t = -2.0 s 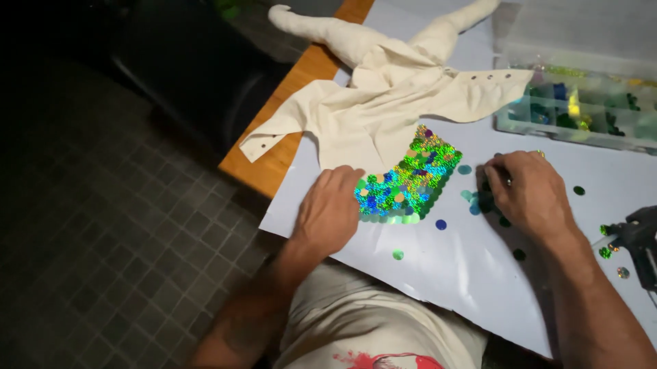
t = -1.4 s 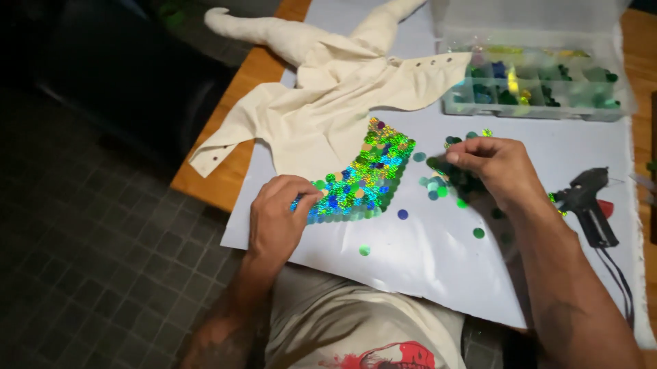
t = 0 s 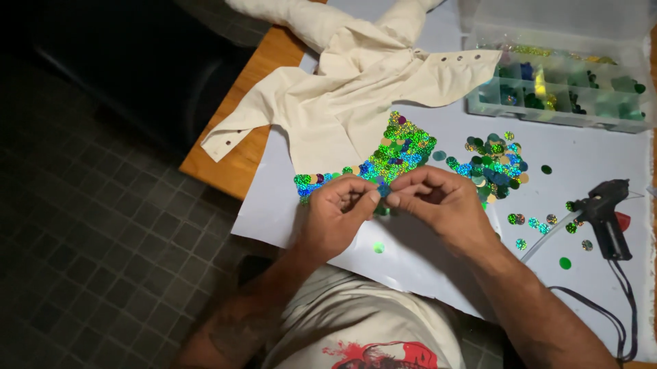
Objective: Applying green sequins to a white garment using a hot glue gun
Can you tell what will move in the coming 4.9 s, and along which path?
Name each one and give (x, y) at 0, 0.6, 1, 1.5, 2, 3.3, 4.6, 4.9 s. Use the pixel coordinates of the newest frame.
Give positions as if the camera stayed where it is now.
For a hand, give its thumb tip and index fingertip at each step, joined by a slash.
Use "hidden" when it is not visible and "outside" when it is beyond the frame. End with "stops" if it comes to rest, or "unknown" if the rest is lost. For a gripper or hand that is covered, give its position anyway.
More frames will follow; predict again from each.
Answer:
blue-green sequin: (384, 190) (370, 191) (344, 166) (336, 166) (345, 165) (341, 171) (326, 174) (328, 161)
left hand: (374, 195)/(378, 195) (349, 187)/(351, 185) (322, 174)/(322, 171) (331, 172)/(330, 171) (324, 182)/(324, 183) (331, 190)/(332, 194) (322, 178)/(324, 179) (305, 164)/(309, 168)
right hand: (390, 202)/(394, 184) (372, 186)/(373, 184) (351, 165)/(355, 170) (342, 163)/(343, 166) (349, 160)/(352, 167) (371, 167)/(350, 171) (328, 172)/(334, 174) (331, 156)/(340, 161)

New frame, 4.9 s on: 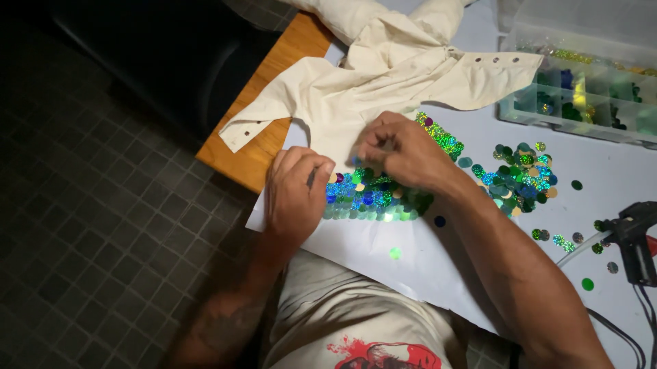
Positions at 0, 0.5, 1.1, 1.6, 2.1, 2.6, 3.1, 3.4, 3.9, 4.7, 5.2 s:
white garment with sequin trim: (371, 105) (371, 105) (371, 105) (371, 105) (371, 105) (371, 105) (371, 105) (376, 104) (386, 105) (381, 109) (381, 109)
black hot glue gun: (634, 234) (634, 234) (634, 234) (634, 234) (634, 234) (634, 234) (634, 234) outside outside (469, 196) (397, 173)
left hand: (330, 163)/(332, 167) (328, 177)/(341, 177) (324, 178)/(347, 177) (327, 182)/(349, 181) (333, 179)/(347, 181) (322, 182)/(353, 173) (364, 170)/(381, 164) (412, 207)/(434, 185) (452, 164)/(457, 151) (373, 188)/(376, 185) (371, 227)/(368, 193)
right hand: (358, 157)/(367, 162) (349, 167)/(357, 165) (374, 149)/(382, 145) (417, 158)/(426, 153) (393, 211)/(369, 174) (374, 217)/(363, 181) (648, 237)/(648, 216) (603, 279)/(645, 240) (638, 231)/outside (453, 203)/(464, 232) (403, 175)/(431, 216)

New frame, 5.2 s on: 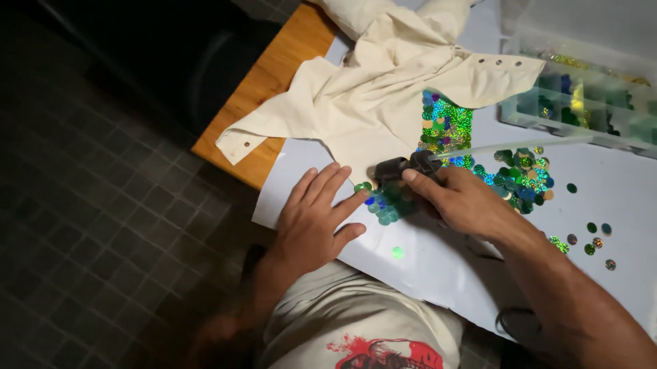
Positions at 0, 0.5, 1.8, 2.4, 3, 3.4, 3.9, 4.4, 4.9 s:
black hot glue gun: (411, 170) (400, 171) (416, 166) (417, 164) (408, 169) (418, 168) (529, 167) (621, 232) (628, 236)
left hand: (369, 225)/(367, 190) (367, 226)/(368, 189) (366, 225)/(368, 189) (367, 226)/(368, 191) (366, 224)/(368, 189) (367, 224)/(368, 191) (359, 229)/(363, 193) (449, 201)/(455, 188) (508, 187)/(510, 175)
right hand: (404, 173)/(430, 215) (394, 172)/(417, 212) (411, 168)/(422, 208) (416, 171)/(432, 206) (406, 171)/(425, 211) (411, 172)/(429, 210) (520, 184)/(532, 171) (615, 274)/(654, 234) (535, 208)/(535, 186)

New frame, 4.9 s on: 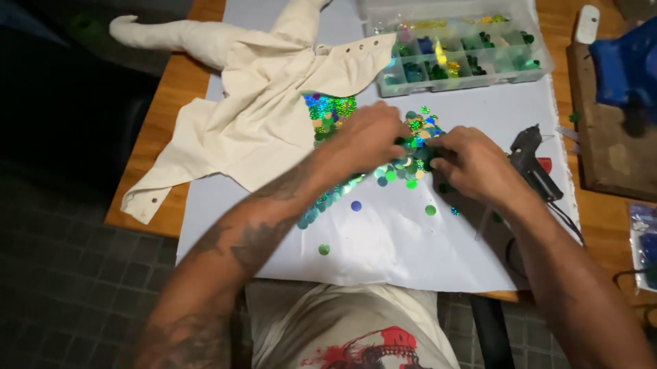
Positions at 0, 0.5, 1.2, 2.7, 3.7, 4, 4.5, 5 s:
small stack of green sequins: hidden hidden (356, 176) (284, 209) (295, 228) (295, 227) (297, 227) (274, 208)
green sequin: hidden hidden hidden (281, 201) (278, 184) (282, 178) (277, 187) hidden
left hand: (405, 153)/(404, 141) (417, 154)/(413, 149) (353, 177)/(352, 168) (289, 216)/(286, 206) (290, 230)/(291, 227) (291, 229)/(292, 226) (293, 229)/(293, 226) (268, 212)/(275, 206)
right hand: (434, 162)/(429, 143) (429, 165)/(433, 163) (368, 179)/(365, 167) (281, 204)/(281, 201) (275, 179)/(279, 175) (278, 170)/(288, 170) (272, 184)/(276, 179) (267, 189)/(271, 191)

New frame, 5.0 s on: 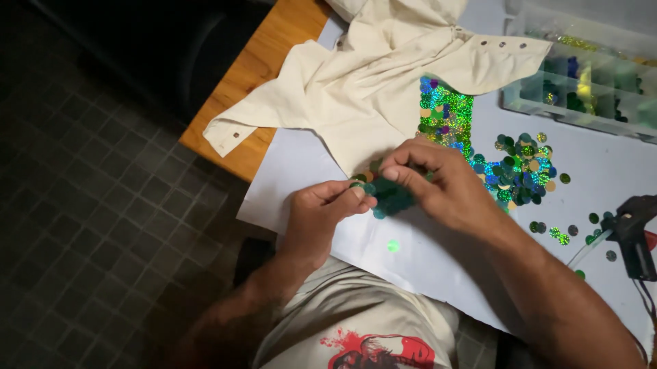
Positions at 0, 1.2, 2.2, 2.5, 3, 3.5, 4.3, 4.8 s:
small stack of green sequins: (365, 189) (372, 199) (364, 209) (356, 199) (341, 197) (336, 185) (349, 191) (345, 180)
green sequin: hidden (379, 195) (367, 169) (369, 169) (369, 169) (369, 169) hidden hidden
left hand: (362, 191)/(364, 187) (373, 203)/(377, 197) (363, 202)/(362, 207) (353, 202)/(352, 204) (337, 195)/(340, 196) (337, 186)/(339, 187) (361, 197)/(351, 184) (354, 182)/(346, 174)
right hand: (382, 172)/(384, 174) (379, 196)/(387, 193) (368, 168)/(377, 171) (384, 152)/(393, 159) (392, 177)/(383, 168) (396, 184)/(394, 172) (359, 194)/(365, 193) (367, 182)/(371, 184)

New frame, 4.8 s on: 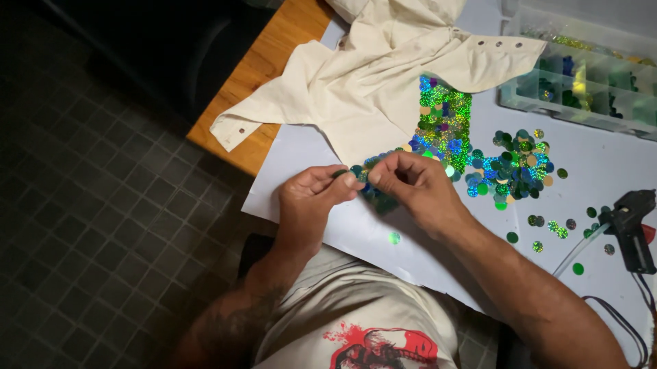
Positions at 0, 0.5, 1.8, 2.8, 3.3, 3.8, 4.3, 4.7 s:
left hand: (355, 176)/(347, 169) (341, 178)/(333, 169) (333, 180)/(327, 171) (337, 176)/(331, 167) (347, 178)/(341, 170) (341, 179)/(339, 171) (344, 178)/(342, 171) (346, 179)/(345, 175)
right hand: (368, 175)/(371, 178) (382, 165)/(385, 170) (361, 169)/(368, 166) (365, 156)/(366, 158) (351, 181)/(359, 178) (355, 162)/(360, 173) (352, 167)/(358, 171) (348, 174)/(357, 174)

